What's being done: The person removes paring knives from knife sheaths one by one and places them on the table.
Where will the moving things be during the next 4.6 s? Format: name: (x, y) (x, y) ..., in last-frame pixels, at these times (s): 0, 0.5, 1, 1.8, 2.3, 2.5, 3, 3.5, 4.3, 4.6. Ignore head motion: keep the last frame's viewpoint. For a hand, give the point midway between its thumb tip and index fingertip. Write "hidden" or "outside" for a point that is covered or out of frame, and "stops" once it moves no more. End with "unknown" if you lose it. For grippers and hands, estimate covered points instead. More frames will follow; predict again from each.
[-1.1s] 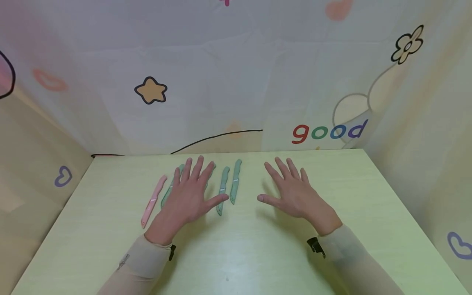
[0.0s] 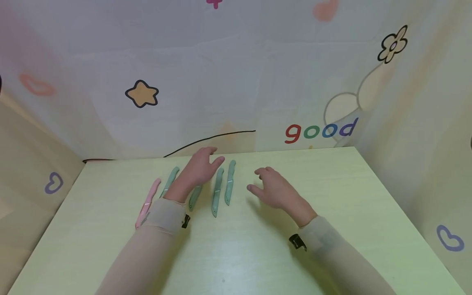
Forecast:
green knife sheath: (229, 193) (229, 193) (229, 193) (228, 196) (238, 195) (238, 193) (242, 190) (243, 187) (246, 182) (245, 180)
left hand: (223, 152) (231, 152) (235, 159) (235, 166) (239, 163) (239, 159) (238, 156) (232, 155) (223, 156) (221, 158)
right hand: (254, 178) (251, 179) (251, 181) (247, 182) (245, 182) (244, 183) (243, 183) (243, 181) (244, 177) (245, 176)

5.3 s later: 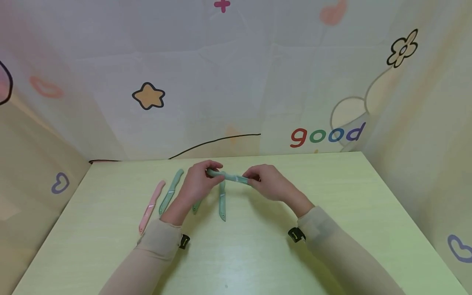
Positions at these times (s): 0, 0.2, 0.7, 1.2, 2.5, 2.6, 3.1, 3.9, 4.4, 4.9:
right hand: (247, 179) (246, 179) (246, 177) (248, 173) (250, 174) (250, 174) (251, 174) stops

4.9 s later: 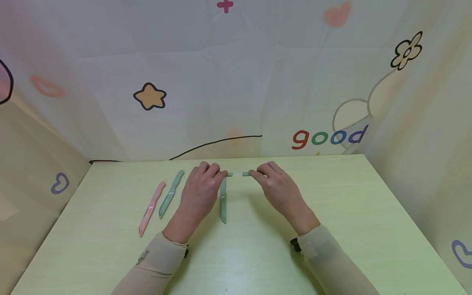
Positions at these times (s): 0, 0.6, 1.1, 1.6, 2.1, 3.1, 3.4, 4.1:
green-handled paring knife: (230, 175) (229, 174) (227, 174) (225, 174) (224, 172) (227, 168) (234, 167) (254, 170)
green knife sheath: (246, 174) (247, 174) (248, 173) (249, 173) (251, 171) (265, 164) (275, 163) (289, 165)
left hand: (225, 173) (223, 172) (221, 172) (220, 171) (218, 171) (223, 167) (231, 168) (253, 172)
right hand: (256, 175) (257, 174) (257, 174) (259, 173) (261, 171) (271, 167) (279, 166) (290, 166)

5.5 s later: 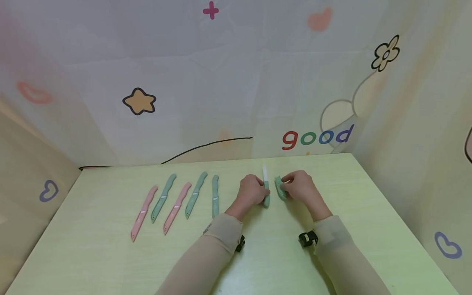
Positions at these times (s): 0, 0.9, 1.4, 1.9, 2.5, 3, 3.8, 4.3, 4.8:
left hand: (267, 186) (268, 190) (269, 190) (268, 190) (266, 184) (258, 179) (226, 171) (217, 177) (220, 179)
right hand: (281, 181) (279, 185) (278, 185) (279, 185) (279, 182) (275, 180) (252, 189) (242, 195) (238, 195)

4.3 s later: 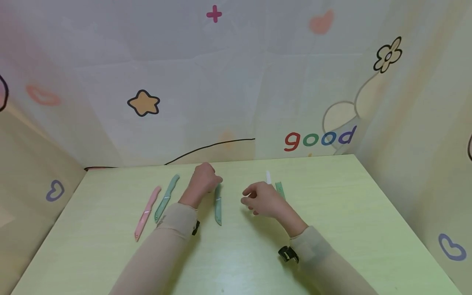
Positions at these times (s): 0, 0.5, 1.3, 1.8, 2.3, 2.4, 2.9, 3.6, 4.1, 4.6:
green knife sheath: (218, 212) (218, 213) (218, 212) (221, 211) (225, 210) (226, 210) (229, 206) (237, 204) (242, 200) (239, 196)
right hand: (244, 195) (240, 196) (237, 195) (233, 196) (231, 197) (231, 197) (232, 198) (237, 196) (242, 195) (244, 193)

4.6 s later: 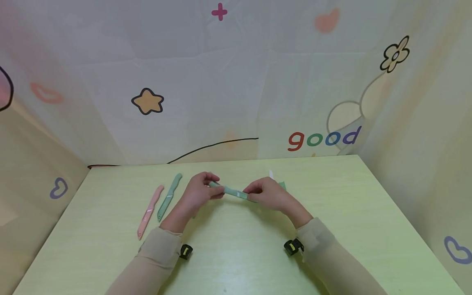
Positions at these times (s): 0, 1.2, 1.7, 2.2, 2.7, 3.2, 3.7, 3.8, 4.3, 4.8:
green-handled paring knife: (230, 191) (227, 187) (231, 184) (232, 181) stops
green knife sheath: (243, 196) (241, 186) (238, 184) (238, 181) stops
right hand: (247, 193) (246, 184) (247, 182) stops

